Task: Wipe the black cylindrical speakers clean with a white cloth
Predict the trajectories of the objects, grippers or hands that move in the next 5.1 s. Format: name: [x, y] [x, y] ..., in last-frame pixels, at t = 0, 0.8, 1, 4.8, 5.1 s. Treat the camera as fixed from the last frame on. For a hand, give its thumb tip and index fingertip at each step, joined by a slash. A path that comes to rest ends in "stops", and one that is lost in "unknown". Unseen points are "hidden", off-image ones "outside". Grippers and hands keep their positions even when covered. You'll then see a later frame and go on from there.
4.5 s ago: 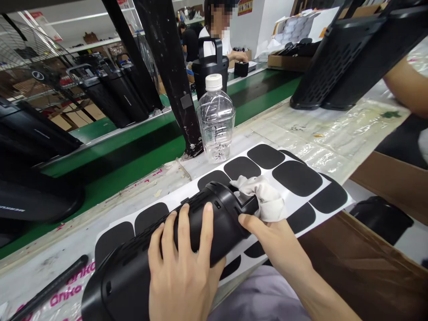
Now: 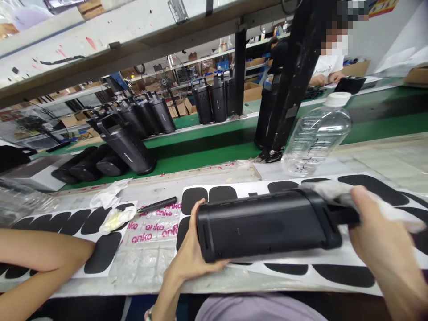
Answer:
black cylindrical speaker with handle: [269, 226] [240, 232] [259, 238] hidden [208, 167]
white cloth: hidden [295, 232] [399, 234] hidden [209, 142]

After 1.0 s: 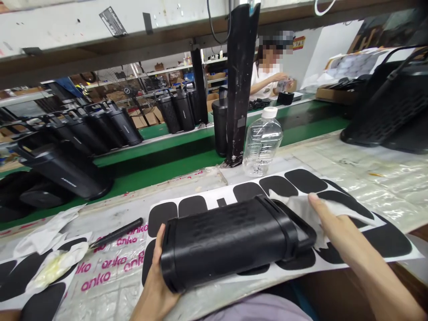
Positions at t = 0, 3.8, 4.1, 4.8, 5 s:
black cylindrical speaker with handle: [231, 241] hidden [172, 179] [153, 156] [148, 155]
white cloth: [321, 214] hidden [162, 156] [145, 129] [143, 151]

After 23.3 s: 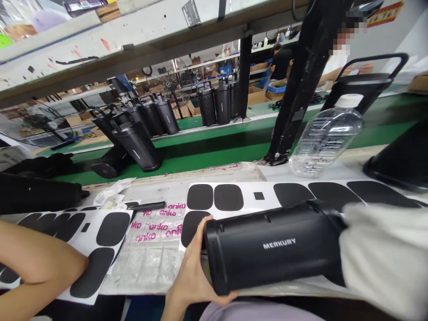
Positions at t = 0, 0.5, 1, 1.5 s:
black cylindrical speaker with handle: [276, 248] [277, 235] [278, 234] [281, 236]
white cloth: hidden hidden [234, 228] [404, 252]
left hand: [229, 284]/[203, 216] [238, 274]/[199, 210] unknown

